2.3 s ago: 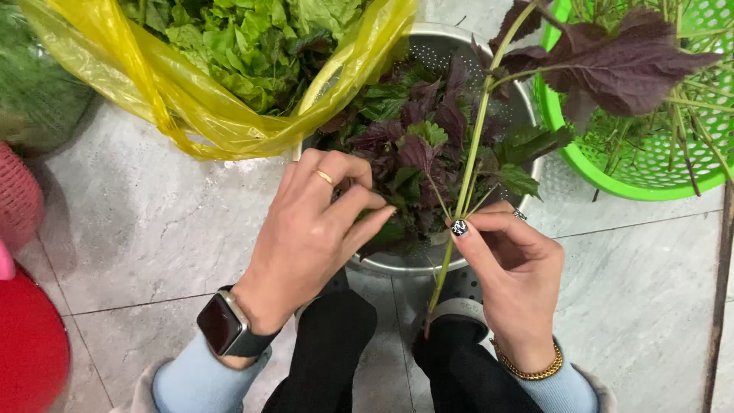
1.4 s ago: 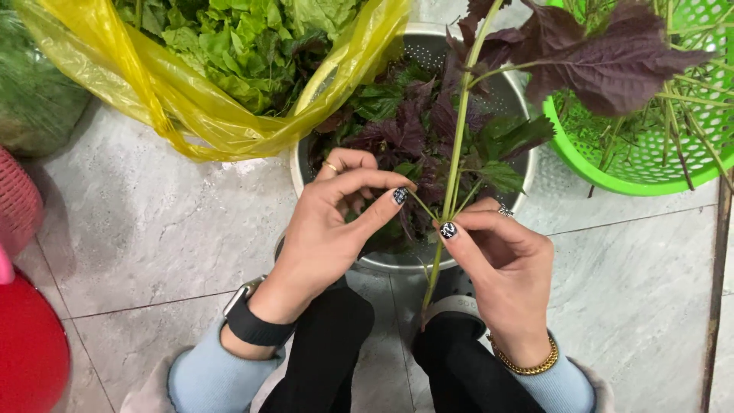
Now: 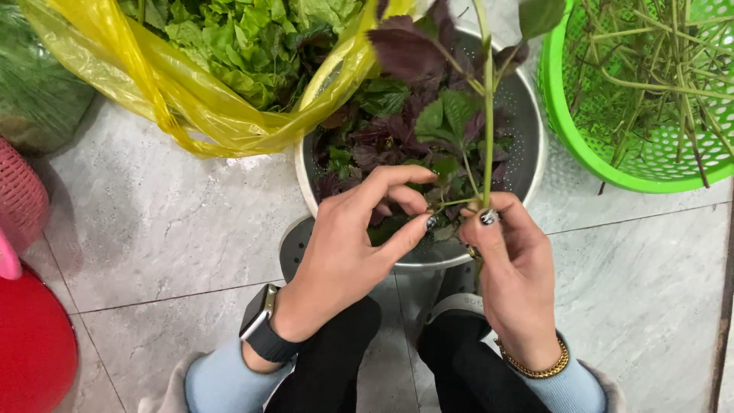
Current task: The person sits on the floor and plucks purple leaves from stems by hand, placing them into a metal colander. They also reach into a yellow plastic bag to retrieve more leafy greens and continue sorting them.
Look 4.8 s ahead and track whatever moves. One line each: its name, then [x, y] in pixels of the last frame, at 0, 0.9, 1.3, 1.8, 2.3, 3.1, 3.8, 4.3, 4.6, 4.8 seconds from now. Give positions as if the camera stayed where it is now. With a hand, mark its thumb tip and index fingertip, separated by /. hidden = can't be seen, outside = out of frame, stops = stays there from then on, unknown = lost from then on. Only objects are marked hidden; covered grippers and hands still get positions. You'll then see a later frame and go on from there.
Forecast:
long purple perilla stem: [489, 143] [497, 148] [526, 142] [523, 143] [517, 145] [509, 148] [529, 142] [475, 159] [476, 154] [475, 161]
left hand: [426, 222]/[431, 181] [429, 224]/[436, 214] [413, 205]/[425, 193] [431, 224]/[436, 215] [425, 203]/[428, 189] [429, 206]/[437, 202] [414, 203]/[427, 195] [414, 185]/[439, 171] [424, 184]/[437, 174] [410, 163]/[422, 156]
right hand: [478, 216]/[471, 212] [459, 225]/[460, 216] [470, 216]/[468, 210] [467, 216]/[466, 211] [466, 219]/[465, 217] [463, 224]/[460, 223] [473, 220]/[472, 229] [445, 238]/[447, 235] stops

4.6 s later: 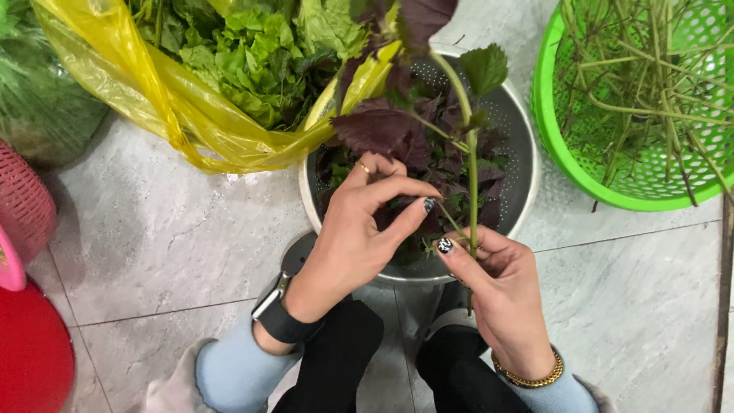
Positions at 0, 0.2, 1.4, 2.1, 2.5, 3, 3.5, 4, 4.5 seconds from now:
long purple perilla stem: [473, 172] [472, 178] [468, 215] [455, 226] [454, 227] [455, 225] [463, 227] [457, 228] [455, 225]
left hand: [424, 200]/[436, 191] [411, 181]/[422, 173] [426, 219]/[436, 184] [439, 223]/[434, 219] [402, 198]/[401, 184] [418, 183]/[435, 165] [411, 197]/[421, 187] [400, 185]/[406, 177] [455, 241]/[442, 211]
right hand: [443, 250]/[443, 243] [441, 251]/[443, 247] [453, 250]/[454, 241] [448, 250]/[451, 247] [448, 247]/[444, 247] [447, 254]/[446, 253] [455, 250]/[449, 248] [449, 248]/[452, 253] [453, 247]/[464, 255]

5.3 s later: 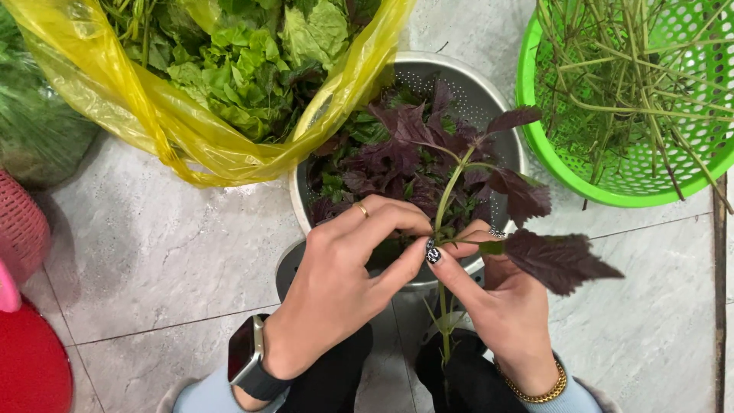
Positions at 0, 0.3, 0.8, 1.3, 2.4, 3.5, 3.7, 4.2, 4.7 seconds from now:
long purple perilla stem: [437, 234] [435, 231] [439, 231] [511, 172] [450, 201] [442, 224] [439, 229] stops
left hand: [422, 239]/[425, 230] [422, 240]/[423, 234] [428, 237]/[411, 231] [393, 211]/[398, 201] [403, 208]/[407, 194] [407, 237]/[416, 213] [408, 239]/[414, 214] [404, 236]/[415, 201] [410, 234]/[418, 208]
right hand: [439, 256]/[448, 263] [438, 258]/[447, 257] [439, 257]/[450, 264] [498, 194]/[508, 204] [464, 230]/[474, 237] [465, 246]/[465, 204] [460, 231]/[451, 224] [460, 231]/[462, 228] [462, 232]/[460, 224]

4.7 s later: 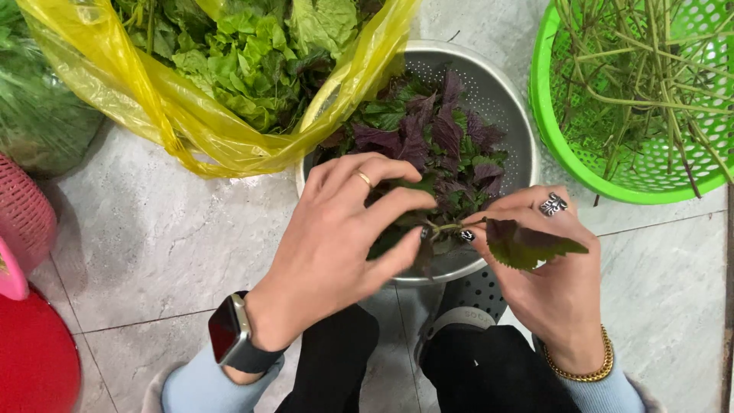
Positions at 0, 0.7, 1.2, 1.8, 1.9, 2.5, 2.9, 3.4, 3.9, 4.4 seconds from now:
long purple perilla stem: [447, 227] [457, 222] [453, 226] [466, 228] [467, 229] [460, 243] [465, 233] [455, 241] [465, 233] [466, 234]
left hand: [419, 229]/[428, 203] [409, 219]/[418, 206] [424, 234]/[430, 228] [451, 243]/[460, 218] [449, 239]/[458, 219] [446, 244]/[452, 237] [449, 245]/[460, 223] [446, 246]/[449, 243] [420, 206]/[419, 180] [436, 215]/[460, 208]
right hand: [471, 227]/[469, 220] [479, 229]/[481, 221] [473, 231]/[476, 223] [476, 231]/[476, 224] [474, 234]/[477, 226] [475, 250]/[478, 240] [478, 240]/[478, 235] [474, 251]/[468, 246] [477, 235]/[483, 232] [482, 230]/[484, 231]

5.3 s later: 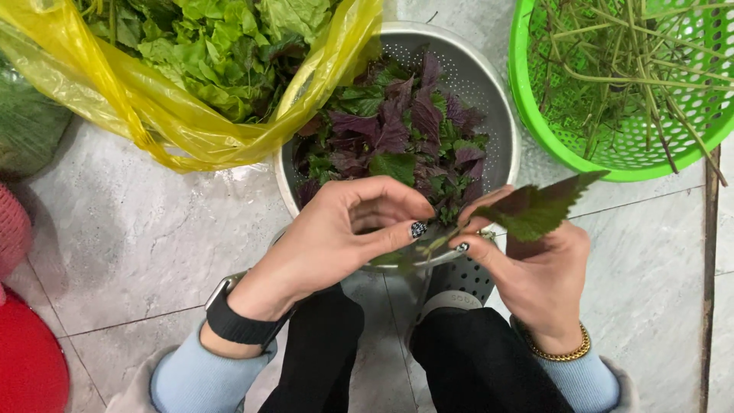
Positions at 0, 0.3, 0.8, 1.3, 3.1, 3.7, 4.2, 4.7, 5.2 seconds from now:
long purple perilla stem: [450, 235] [453, 223] [449, 221] [426, 263] hidden hidden hidden hidden hidden
small purple leaf with stalk: hidden hidden hidden hidden hidden [354, 120] [387, 160] hidden hidden
left hand: [418, 233]/[428, 214] [420, 244]/[432, 241] [397, 192]/[407, 184] [415, 220]/[453, 206] [252, 63]/[230, 53] [341, 120]/[324, 103] [373, 157]/[349, 132] [378, 188]/[386, 150] [227, 64]/[230, 69]
right hand: [454, 235]/[464, 231] [473, 217]/[485, 206] [467, 220]/[468, 215] [437, 254]/[429, 255] [567, 53]/outside [394, 172]/[372, 160] [401, 187]/[396, 191] [626, 95]/[609, 69] [474, 170]/[463, 157]

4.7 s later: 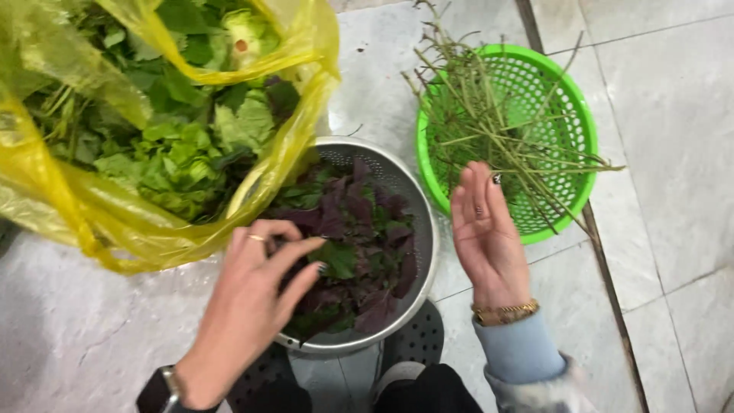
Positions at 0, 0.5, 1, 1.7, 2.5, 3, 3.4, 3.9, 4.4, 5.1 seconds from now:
small green leafy sprig: hidden hidden hidden [314, 258] [359, 239] [357, 245] [356, 247] [356, 247] [357, 245] [358, 262]
left hand: [318, 270]/[322, 238] [184, 178]/[186, 181] [225, 192]/[213, 181] [300, 251]/[310, 236] [323, 272]/[318, 253] [323, 274]/[327, 263] [332, 280]/[334, 259] [323, 273]/[331, 264] [322, 275]/[326, 264] [322, 268]/[311, 258]
right hand: [492, 185]/[482, 166] [398, 246]/[390, 236] [385, 249]/[364, 265] [335, 283]/[323, 270] [358, 271]/[351, 273] [362, 276]/[355, 279] [359, 275]/[356, 281] [360, 275]/[356, 279] [361, 273]/[353, 277] [361, 290]/[355, 298]

